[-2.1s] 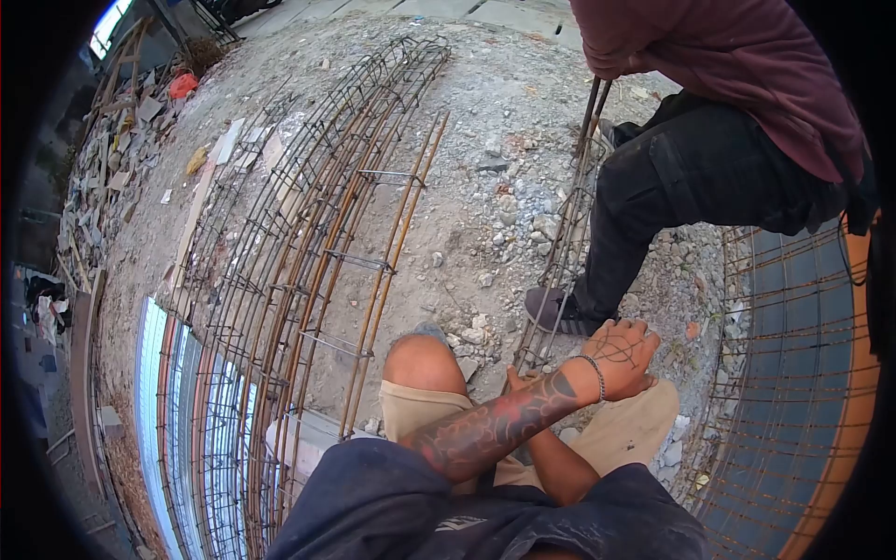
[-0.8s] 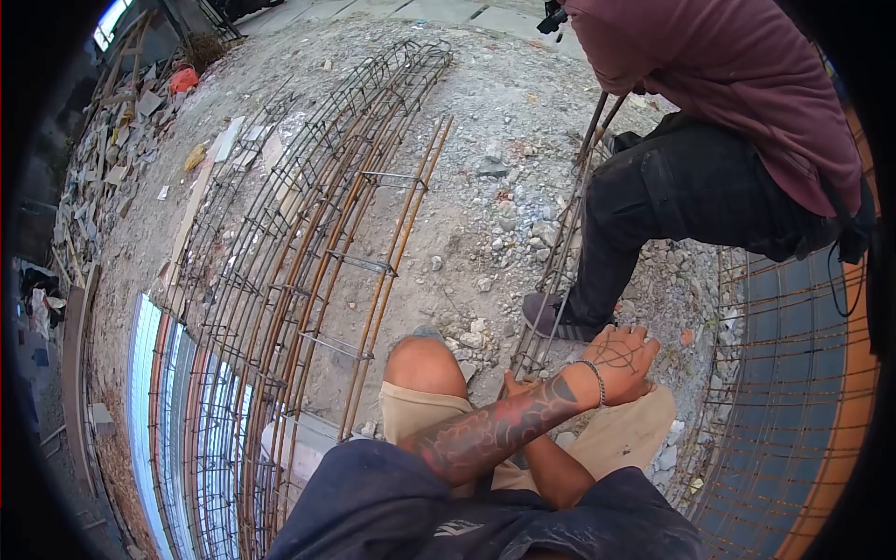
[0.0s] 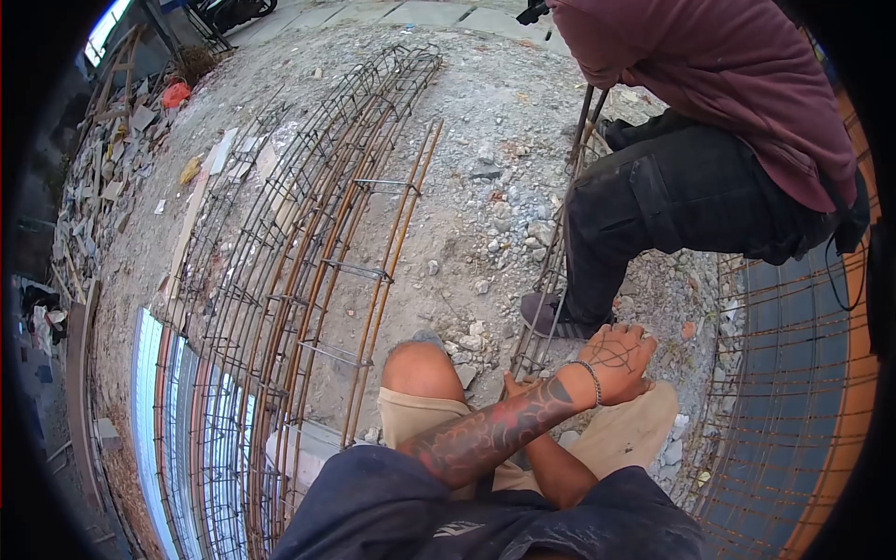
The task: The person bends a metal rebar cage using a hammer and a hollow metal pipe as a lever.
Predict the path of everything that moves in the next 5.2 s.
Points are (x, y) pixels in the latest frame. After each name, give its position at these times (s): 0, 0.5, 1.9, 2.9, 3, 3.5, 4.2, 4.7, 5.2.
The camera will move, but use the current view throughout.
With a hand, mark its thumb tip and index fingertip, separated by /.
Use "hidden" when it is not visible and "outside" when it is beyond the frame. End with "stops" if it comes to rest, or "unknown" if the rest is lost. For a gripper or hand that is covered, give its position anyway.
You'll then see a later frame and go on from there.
right hand: (497, 423)/(475, 402) (518, 425)/(494, 421) (491, 380)/(497, 371) unknown

